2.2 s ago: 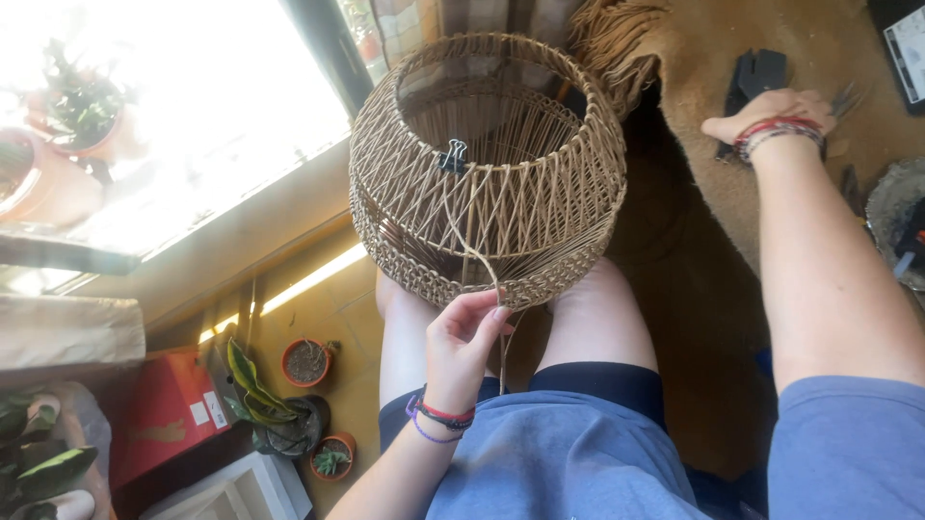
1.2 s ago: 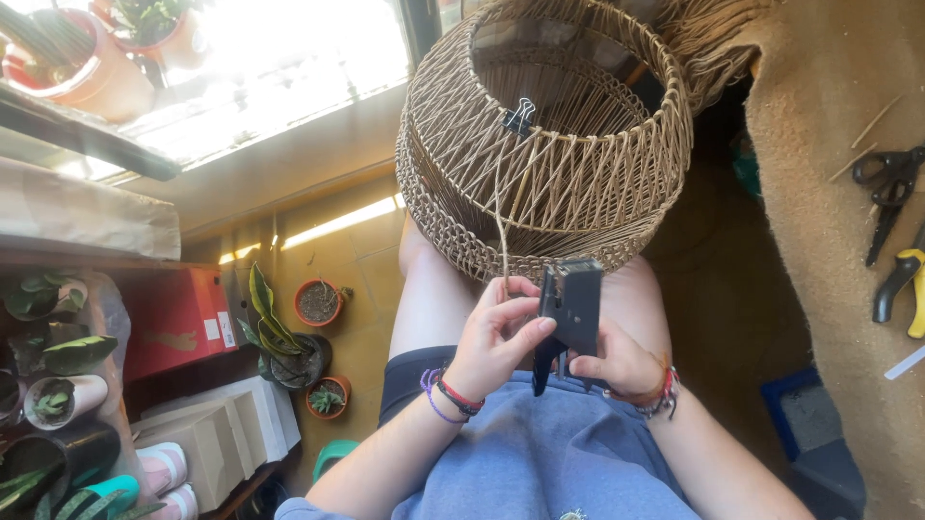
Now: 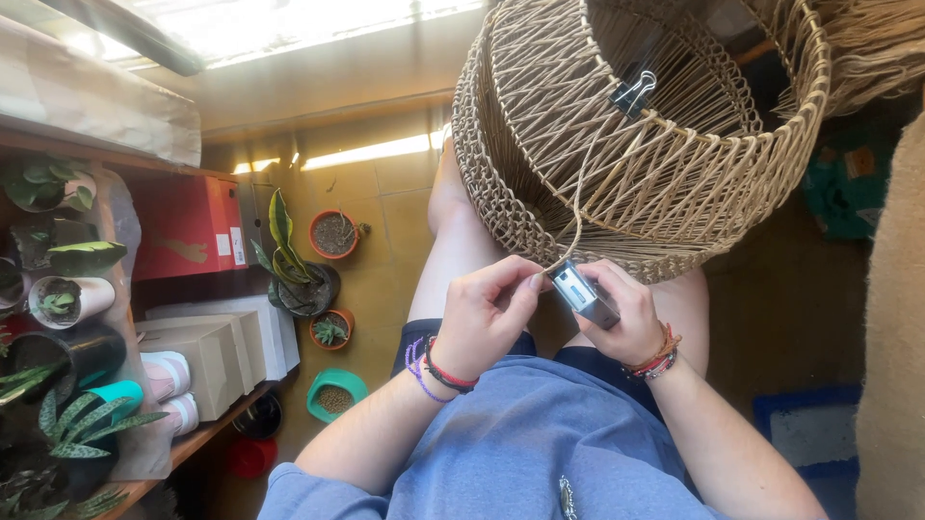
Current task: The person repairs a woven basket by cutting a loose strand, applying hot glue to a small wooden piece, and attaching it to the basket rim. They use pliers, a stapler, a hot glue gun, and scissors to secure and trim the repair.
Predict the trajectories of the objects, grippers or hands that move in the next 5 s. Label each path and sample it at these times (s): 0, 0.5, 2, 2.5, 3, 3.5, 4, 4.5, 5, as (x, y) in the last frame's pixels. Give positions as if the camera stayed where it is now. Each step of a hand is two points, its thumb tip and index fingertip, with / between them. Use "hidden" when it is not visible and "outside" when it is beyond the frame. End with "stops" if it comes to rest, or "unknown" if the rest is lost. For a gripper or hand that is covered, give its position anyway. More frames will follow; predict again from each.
dark grey stapler: (584, 293) (585, 293) (730, 303) outside outside stops
yellow and black pliers: outside outside outside outside outside outside (636, 324) (610, 307) (614, 313)
loose tan basket strand: (577, 231) (584, 233) (611, 249) (646, 246) (634, 245) (618, 246) (587, 254) stops
left hand: (536, 277)/(549, 283) (543, 277)/(556, 281) (620, 300)/(631, 314) (691, 300)/(691, 318) (678, 304)/(677, 318) (642, 314)/(656, 321) (592, 304)/(612, 313) (577, 304)/(598, 317) (582, 303)/(597, 326)
right hand: (568, 306)/(570, 274) (566, 300)/(570, 276) (694, 326)/(687, 307) outside outside outside (635, 343)/(625, 304) (630, 325)/(605, 291) (632, 327)/(605, 297)

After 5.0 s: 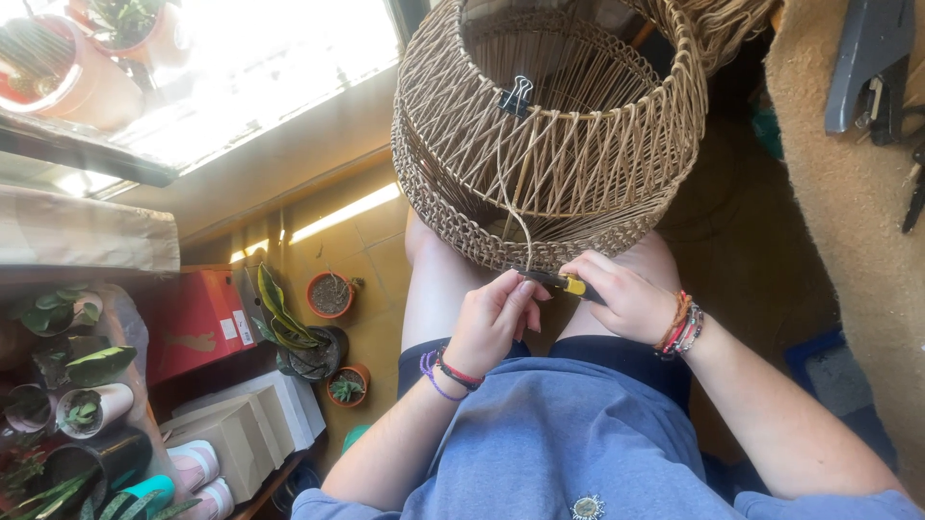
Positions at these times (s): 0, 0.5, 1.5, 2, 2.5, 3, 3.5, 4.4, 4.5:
yellow and black pliers: (569, 286) (570, 286) outside outside stops
small tan patch piece: hidden hidden hidden outside (915, 254) (882, 317) (899, 335) (890, 332) (891, 333)
loose tan basket strand: (526, 243) (532, 242) (484, 252) stops
left hand: (525, 281)/(546, 298) (533, 283)/(547, 305) outside outside (922, 244)/(904, 239) (885, 303)/(868, 292) (897, 325)/(872, 328) (895, 326)/(864, 328) (894, 326)/(863, 328)
right hand: (594, 296)/(560, 275) (603, 299)/(575, 273) (897, 262)/outside outside outside outside outside outside outside

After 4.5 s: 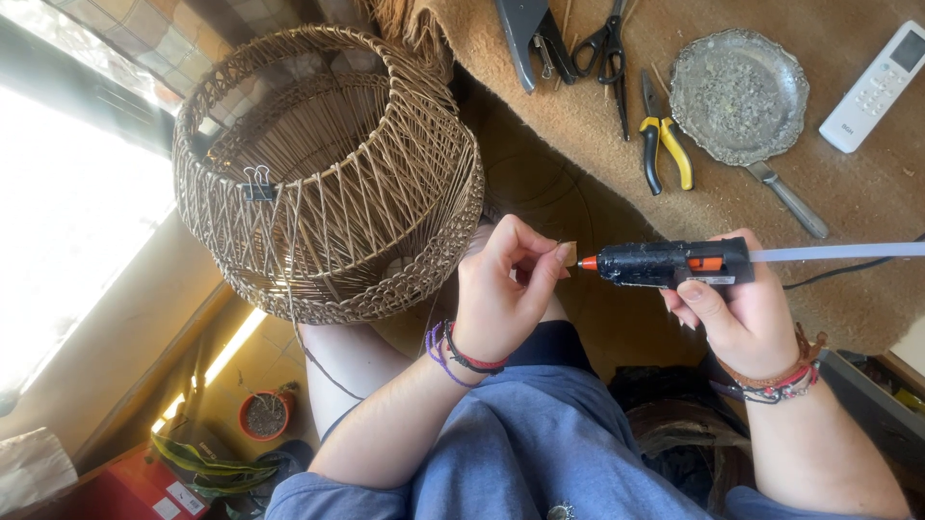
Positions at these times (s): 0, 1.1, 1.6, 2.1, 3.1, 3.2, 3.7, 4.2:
black hot glue gun: (675, 264) (625, 278) (599, 286) (632, 278) (694, 230) (691, 230) (698, 236) (673, 249)
small tan patch piece: (568, 254) hidden hidden (592, 193) (626, 253) (630, 255) (574, 236) (572, 239)
left hand: (566, 248)/(550, 260) (678, 242)/(636, 220) (676, 254)/(650, 246) (597, 208)/(592, 222) (625, 263)/(615, 265) (622, 253)/(617, 268) (562, 233)/(569, 251) (566, 236)/(567, 255)
right hand: (687, 279)/(707, 269) (625, 290)/(630, 280) (608, 292)/(607, 298) (644, 295)/(650, 290) (640, 260)/(672, 216) (641, 261)/(675, 213) (697, 261)/(672, 232) (682, 266)/(690, 252)

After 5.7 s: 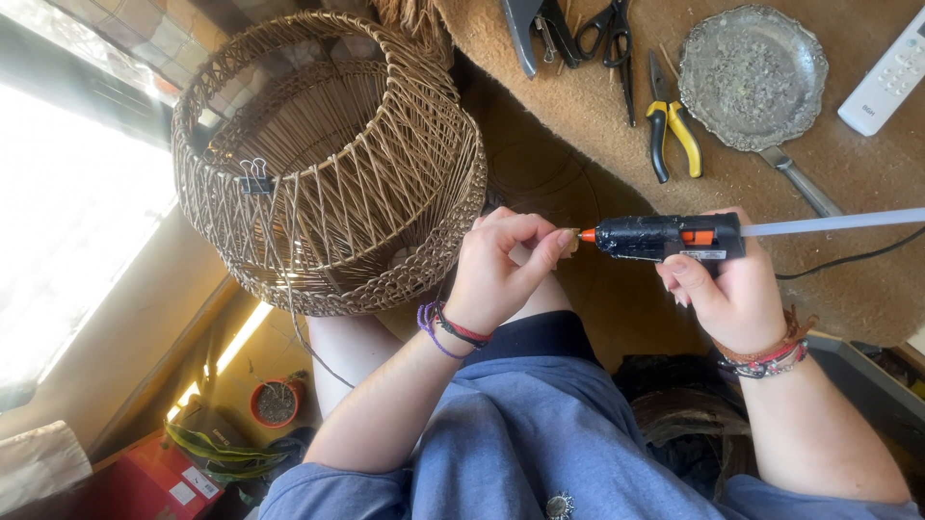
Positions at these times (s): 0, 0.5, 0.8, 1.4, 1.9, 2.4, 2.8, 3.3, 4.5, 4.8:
black hot glue gun: (669, 238) (668, 238) (668, 234) (735, 89) hidden hidden hidden hidden hidden hidden
small tan patch piece: (569, 240) (571, 246) (576, 247) (507, 255) (314, 359) (277, 387) (331, 354) (331, 351) (365, 327) (366, 324)
loose tan basket strand: (298, 332) (298, 332) (298, 332) (298, 332) (298, 332) (333, 353) (344, 337) (337, 335) (342, 321) (350, 316)
left hand: (570, 236)/(566, 256) (572, 241)/(565, 258) (571, 244)/(567, 261) (505, 256)/(508, 257) (311, 364)/(315, 352) (275, 392)/(266, 386) (320, 364)/(328, 352) (313, 360)/(330, 350) (368, 322)/(368, 330) (368, 320)/(372, 329)
right hand: (674, 253)/(694, 243) (671, 251)/(691, 241) (672, 247)/(688, 242) (733, 110)/(754, 78) (415, 327)/(397, 313) (367, 384)/(370, 413) (385, 375)/(391, 402) (382, 376)/(391, 400) (375, 352)/(373, 361) (376, 330)/(380, 338)

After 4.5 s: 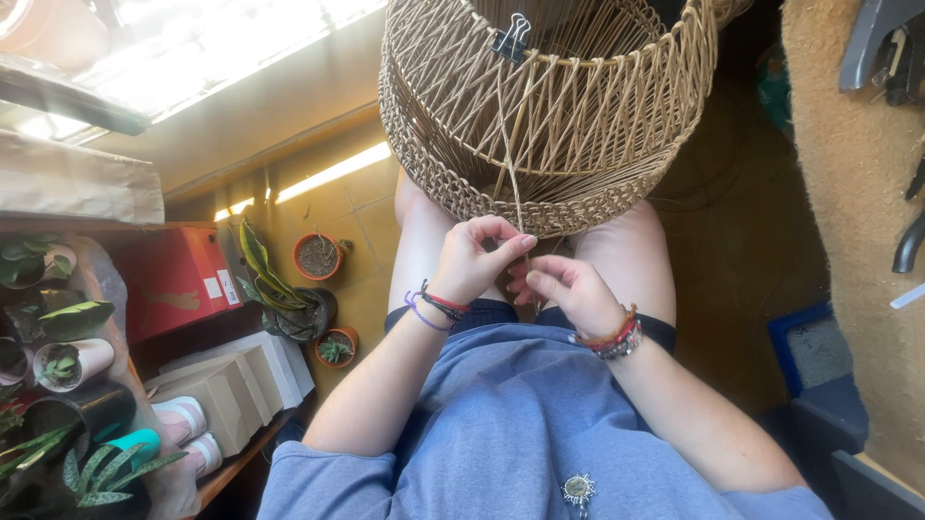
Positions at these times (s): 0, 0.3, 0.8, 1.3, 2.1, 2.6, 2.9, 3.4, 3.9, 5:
black-handled scissors: outside outside outside outside outside outside outside outside (657, 267) (616, 251)
small tan patch piece: (526, 244) (528, 243) (531, 242) (520, 247) (554, 239) (621, 198) (633, 191) (627, 201) (613, 207) (604, 211)
loose tan basket strand: (520, 228) (520, 227) (522, 225) (527, 231) (543, 217) (609, 174) (616, 168) (608, 178) (591, 184) (589, 180)
left hand: (534, 242)/(525, 248) (535, 240)/(529, 249) (536, 236)/(527, 246) (468, 190)/(496, 182) (562, 258)/(545, 228) (624, 215)/(611, 192) (631, 211)/(619, 190) (621, 224)/(610, 203) (606, 227)/(596, 200) (610, 229)/(598, 199)
right hand: (526, 273)/(514, 279) (521, 251)/(517, 261) (527, 251)/(522, 261) (533, 267)/(525, 268) (548, 279)/(538, 287) (799, 192)/(795, 185) outside outside (629, 307)/(634, 263) (585, 282)/(593, 255)

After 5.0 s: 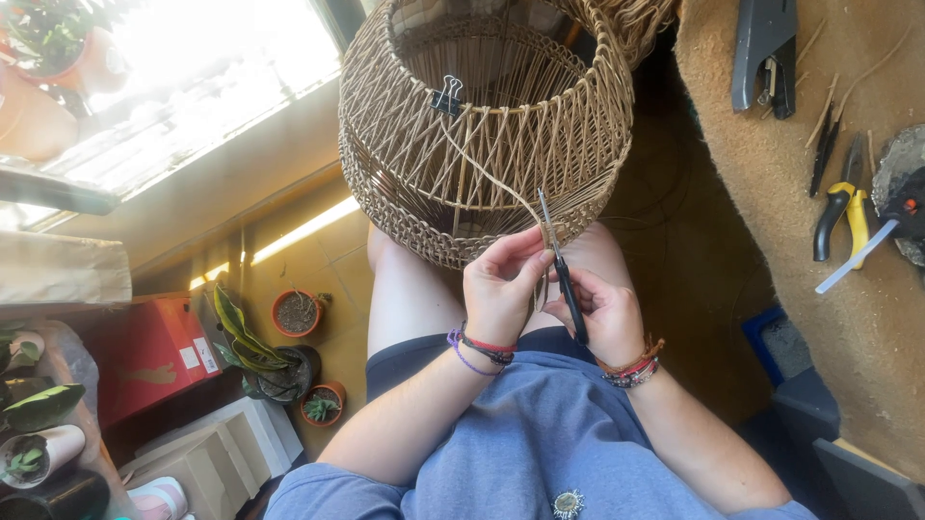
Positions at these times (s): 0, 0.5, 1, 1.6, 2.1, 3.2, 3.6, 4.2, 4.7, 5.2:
black hot glue gun: (909, 207) (909, 207) (909, 207) (914, 203) outside (699, 223) (731, 242) (738, 250) (734, 252) (727, 255)
black-handled scissors: (562, 272) (563, 276) (768, 179) (817, 134) stops
small tan patch piece: (548, 237) (548, 237) (560, 224) (574, 212) (567, 222) (604, 241) (629, 255) stops
loose tan basket strand: (529, 211) (533, 213) (547, 203) (558, 192) (553, 199) (593, 220) (617, 234) stops
left hand: (556, 252)/(541, 226) (561, 255)/(548, 229) (564, 242)/(554, 216) (577, 231)/(567, 208) (569, 237)/(562, 214) (604, 261)/(599, 239) (628, 276)/(622, 255) stops
right hand: (543, 303)/(547, 277) (542, 306)/(544, 286) (749, 215)/(779, 202) (909, 265)/outside outside (703, 249)/(704, 227) (730, 260)/(735, 249) (737, 270)/(750, 272) (734, 272)/(749, 267) (725, 279)/(741, 272)

